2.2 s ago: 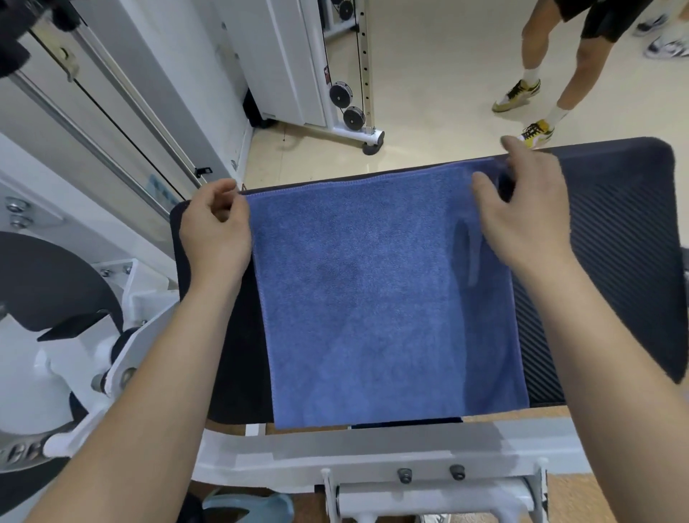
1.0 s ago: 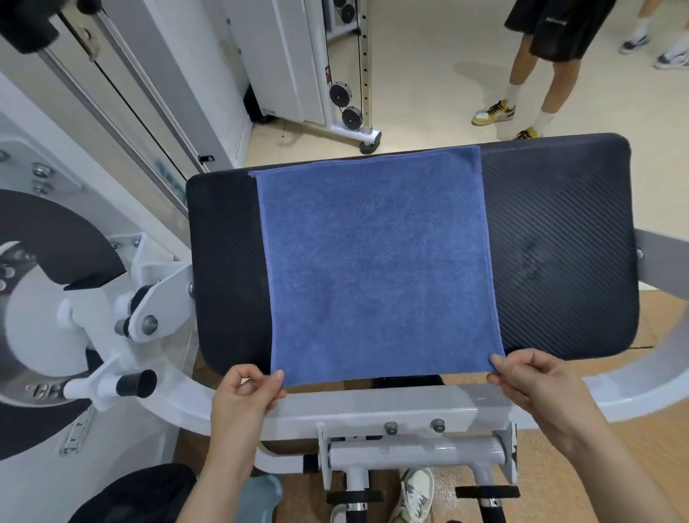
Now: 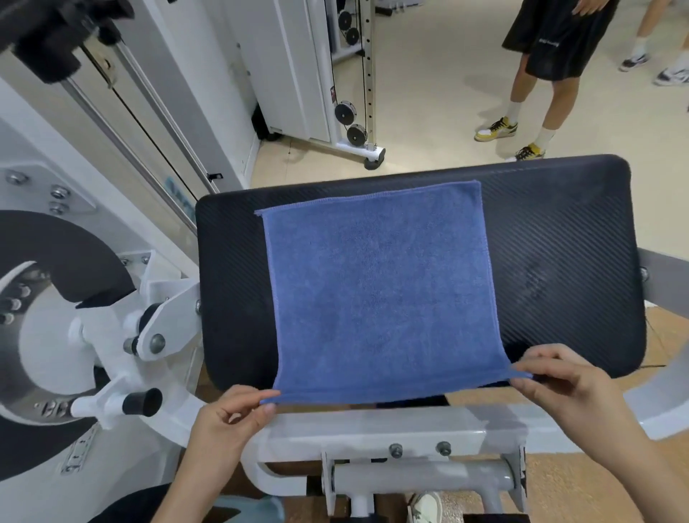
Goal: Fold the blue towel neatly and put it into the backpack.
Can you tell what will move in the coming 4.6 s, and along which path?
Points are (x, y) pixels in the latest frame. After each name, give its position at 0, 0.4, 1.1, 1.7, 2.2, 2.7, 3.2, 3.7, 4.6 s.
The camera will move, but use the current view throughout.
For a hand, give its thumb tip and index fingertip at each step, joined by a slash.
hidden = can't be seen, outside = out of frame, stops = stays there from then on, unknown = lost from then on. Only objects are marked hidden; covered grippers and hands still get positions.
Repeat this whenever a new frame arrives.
blue towel: (382, 293) (379, 256) (370, 242) (380, 239) (378, 243) (376, 242) (374, 245) (408, 247) (406, 244)
left hand: (273, 406)/(283, 396) (254, 261)/(257, 254) (261, 205)/(259, 212) (295, 231)/(288, 202) (288, 258)/(251, 238) (293, 255)/(256, 225) (310, 257)/(298, 200) (441, 291)/(470, 263) (417, 303)/(428, 265)
right hand: (498, 379)/(501, 377) (499, 223)/(494, 221) (467, 176)/(473, 182) (471, 178)/(490, 158) (377, 257)/(380, 217) (371, 240)/(375, 211) (339, 239)/(335, 209) (437, 214)/(438, 222) (447, 217)/(442, 193)

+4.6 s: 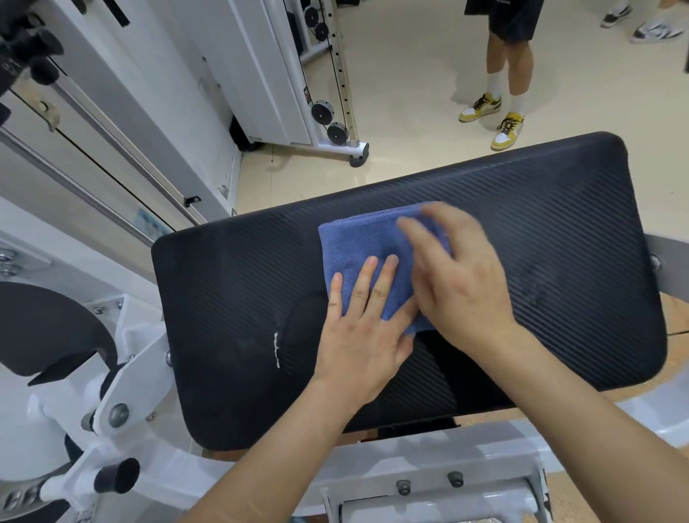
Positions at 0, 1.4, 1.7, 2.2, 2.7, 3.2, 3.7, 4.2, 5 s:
blue towel: (382, 267) (352, 329) (343, 367) (342, 358) (345, 339) (343, 323) (350, 323) outside outside
left hand: (405, 328)/(412, 285) (315, 360)/(319, 345) (314, 392)/(301, 379) (318, 381)/(328, 373) (307, 327)/(290, 304) (350, 333)/(351, 300) (325, 351)/(334, 311) outside/(265, 476) outside
right hand: (420, 237)/(412, 208) (355, 407)/(354, 344) (373, 404)/(357, 369) (381, 381)/(371, 358) (375, 314)/(385, 307) (366, 338)/(372, 289) (394, 332)/(371, 296) (238, 498)/(240, 447) outside

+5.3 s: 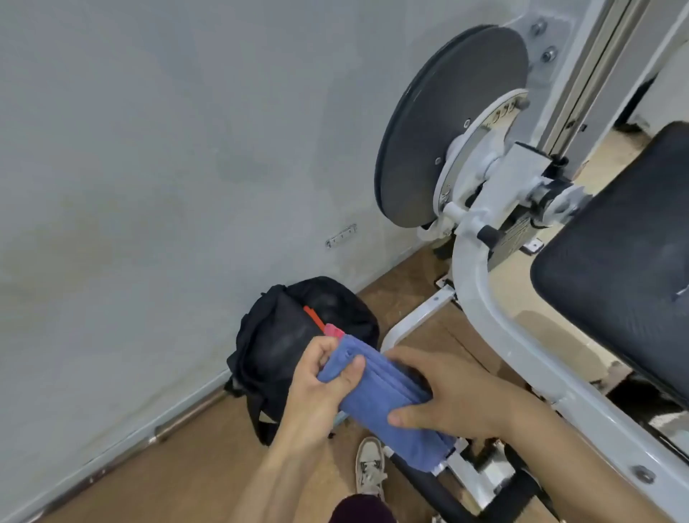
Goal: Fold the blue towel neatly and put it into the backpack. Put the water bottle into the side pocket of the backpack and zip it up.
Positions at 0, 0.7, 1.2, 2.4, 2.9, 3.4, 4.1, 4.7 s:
blue towel: (385, 401) (364, 307) (334, 328) (326, 337) stops
black backpack: (296, 350) (291, 328) (291, 326) (298, 338) (297, 341) (299, 355) stops
left hand: (372, 361)/(357, 360) (310, 330)/(314, 332) (302, 334)/(309, 340) (309, 334)/(316, 331) (313, 360)/(304, 329) (288, 335)/(297, 329) outside unknown
right hand: (387, 416)/(379, 381) (363, 295)/(365, 295) (337, 323)/(332, 331) (326, 347)/(326, 340) (326, 326)/(328, 339) (348, 308)/(342, 302) outside unknown

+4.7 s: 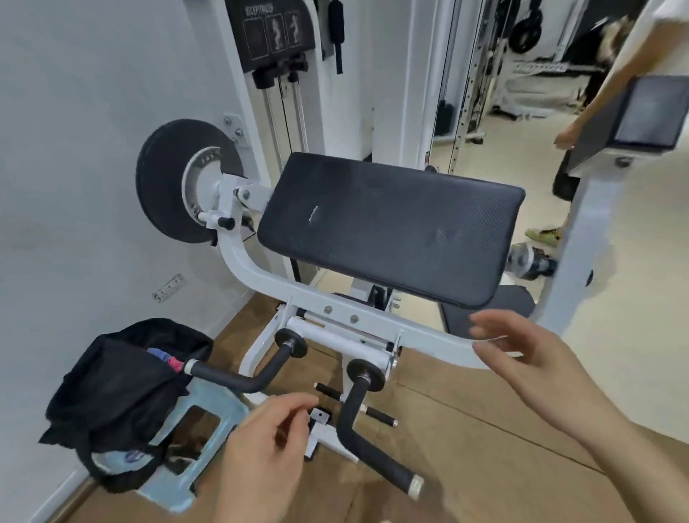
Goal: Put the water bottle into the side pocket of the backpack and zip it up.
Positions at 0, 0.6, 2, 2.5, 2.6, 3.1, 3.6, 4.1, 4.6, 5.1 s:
dark water bottle with orange cap: hidden outside outside outside outside outside outside (508, 30) (660, 57) outside
left hand: (306, 417)/(327, 415) outside (504, 56)/(494, 50) outside outside outside outside (521, 46)/(494, 37) (670, 79)/(644, 74) outside
right hand: (474, 345)/(467, 322) outside (541, 51)/(527, 36) outside outside outside outside (527, 24)/(507, 15) (682, 64)/(662, 48) outside

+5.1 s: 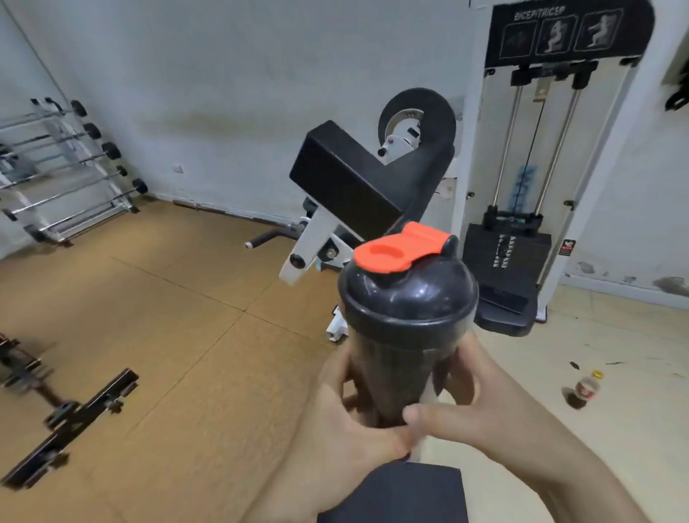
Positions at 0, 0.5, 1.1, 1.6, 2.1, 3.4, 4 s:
black backpack: (334, 197) (334, 197) (334, 197) (334, 197) (334, 197) (336, 191) (339, 164)
dark water bottle with orange cap: (406, 340) outside (100, 251) (144, 185) (172, 138) (350, 188) (344, 164)
left hand: (433, 435)/(392, 342) outside/(8, 402) (116, 266)/(102, 247) (150, 169)/(163, 173) (184, 132)/(186, 127) (323, 185)/(323, 183) (338, 155)/(337, 157)
right hand: (409, 421)/(404, 317) outside/(37, 391) (94, 255)/(127, 237) (151, 186)/(167, 191) (172, 152)/(194, 133) (359, 180)/(363, 196) (351, 162)/(351, 173)

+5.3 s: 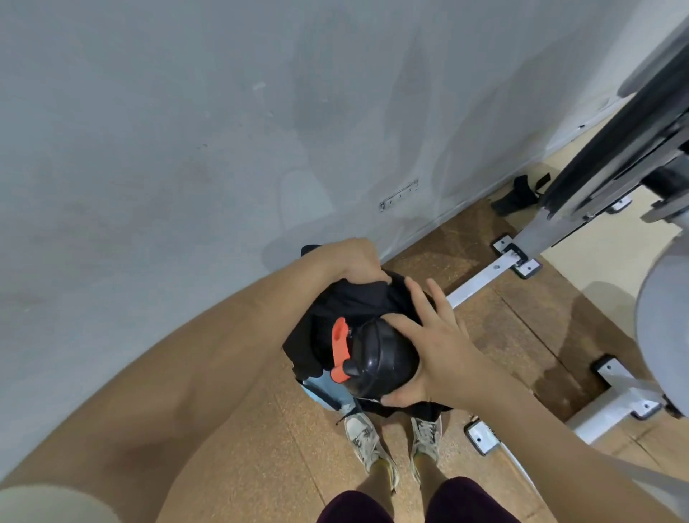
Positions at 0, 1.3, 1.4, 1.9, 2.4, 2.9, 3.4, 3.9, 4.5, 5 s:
black backpack: (350, 329) (275, 520) outside hidden outside outside outside outside outside outside

